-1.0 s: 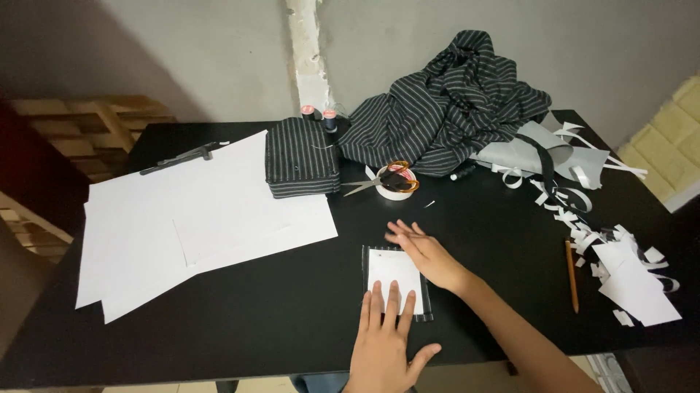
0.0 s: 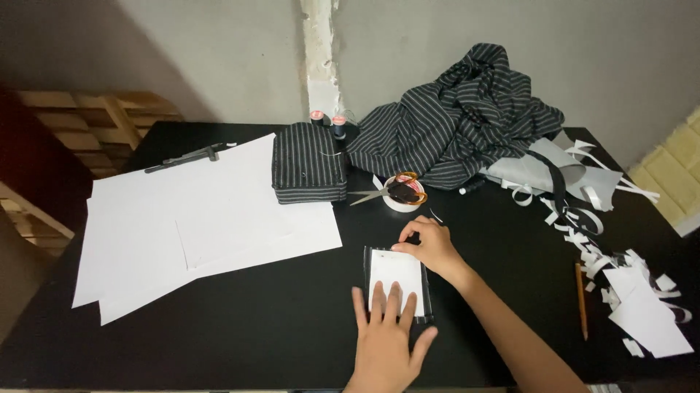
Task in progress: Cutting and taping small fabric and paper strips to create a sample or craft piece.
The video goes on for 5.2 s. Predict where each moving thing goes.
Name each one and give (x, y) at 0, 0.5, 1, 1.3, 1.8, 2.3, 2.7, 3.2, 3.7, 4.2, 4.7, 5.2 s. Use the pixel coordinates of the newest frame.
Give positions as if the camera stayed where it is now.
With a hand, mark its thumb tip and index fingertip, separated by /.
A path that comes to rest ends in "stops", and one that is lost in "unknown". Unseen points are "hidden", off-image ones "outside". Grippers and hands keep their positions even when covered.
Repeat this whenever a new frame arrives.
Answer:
left hand: (435, 328)/(413, 294) (434, 308)/(410, 283) (434, 317)/(411, 284) (436, 323)/(413, 280) (437, 324)/(413, 281) (433, 325)/(412, 282) (433, 323)/(411, 282) (435, 324)/(414, 285) (430, 321)/(411, 284) stops
right hand: (393, 247)/(401, 244) (383, 233)/(399, 228) (383, 239)/(398, 229) (384, 238)/(398, 228) (384, 238)/(399, 230) (411, 235)/(396, 233) (408, 249)/(396, 245) (396, 242)/(400, 240) (402, 245)/(402, 254) (402, 249)/(404, 254) (404, 259)/(390, 239) (392, 257)/(380, 248)

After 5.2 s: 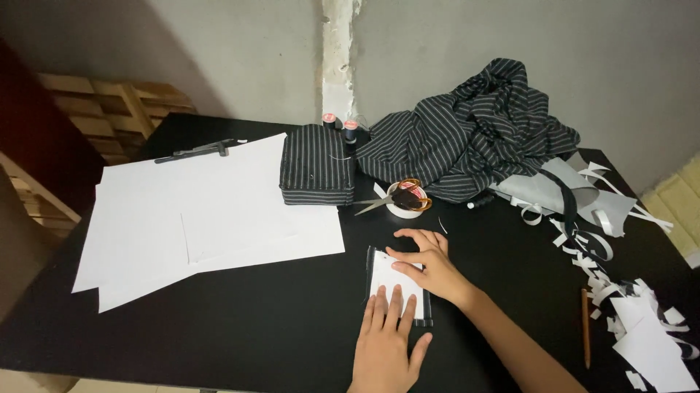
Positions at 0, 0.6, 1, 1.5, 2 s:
right hand: (395, 266)/(384, 257) (390, 268)/(375, 263) (391, 269)/(366, 270) (417, 273)/(405, 262) (415, 274)/(429, 280)

